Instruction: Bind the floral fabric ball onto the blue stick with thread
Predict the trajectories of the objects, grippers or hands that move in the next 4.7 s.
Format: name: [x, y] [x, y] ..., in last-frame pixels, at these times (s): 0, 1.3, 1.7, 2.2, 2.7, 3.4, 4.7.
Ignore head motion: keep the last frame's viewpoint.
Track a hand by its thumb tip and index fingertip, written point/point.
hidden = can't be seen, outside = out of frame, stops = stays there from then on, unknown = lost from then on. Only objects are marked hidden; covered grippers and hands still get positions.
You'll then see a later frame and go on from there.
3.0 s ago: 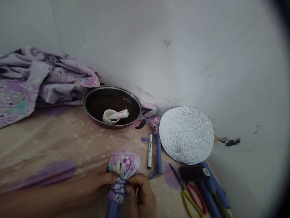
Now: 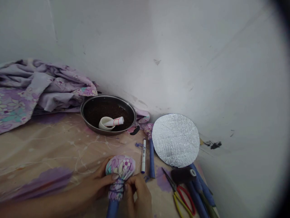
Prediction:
floral fabric ball on blue stick: [119, 177] [119, 176] [119, 177] [118, 176] [119, 173] [120, 172] [117, 172]
right hand: [128, 182]/[123, 192] [131, 180]/[124, 189] [132, 181]/[123, 186] [130, 175]/[116, 179] [132, 170]/[120, 175] [133, 168]/[125, 176] [128, 175]/[122, 183]

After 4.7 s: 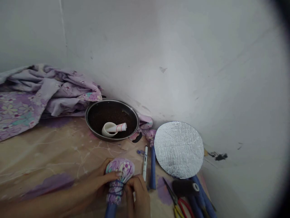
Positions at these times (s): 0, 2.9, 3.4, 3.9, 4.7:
floral fabric ball on blue stick: [118, 180] [120, 181] [119, 182] [119, 182] [120, 187]
left hand: [122, 173]/[122, 167] [123, 186]/[125, 166] [121, 188]/[125, 166] [117, 187]/[124, 166] [120, 193]/[126, 171]
right hand: [129, 184]/[122, 193] [141, 195]/[134, 196] [145, 190]/[138, 192] unknown

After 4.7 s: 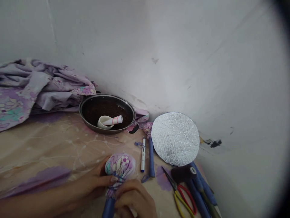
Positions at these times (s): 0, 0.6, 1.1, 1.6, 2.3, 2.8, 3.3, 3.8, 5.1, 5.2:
right hand: [121, 198]/[112, 206] [132, 187]/[126, 193] unknown

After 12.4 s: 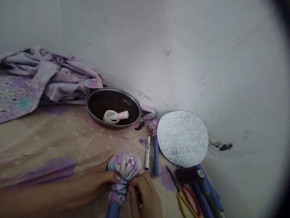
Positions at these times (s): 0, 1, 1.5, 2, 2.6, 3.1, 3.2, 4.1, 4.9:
left hand: [121, 184]/[127, 168] [127, 180]/[129, 166] [123, 178]/[128, 159] unknown
right hand: [135, 186]/[127, 195] [138, 181]/[130, 188] [140, 179]/[130, 185] [134, 174]/[121, 181] [136, 172]/[126, 179] [135, 170]/[127, 177] [136, 170]/[128, 176] [137, 172]/[127, 177] [138, 173]/[128, 177]

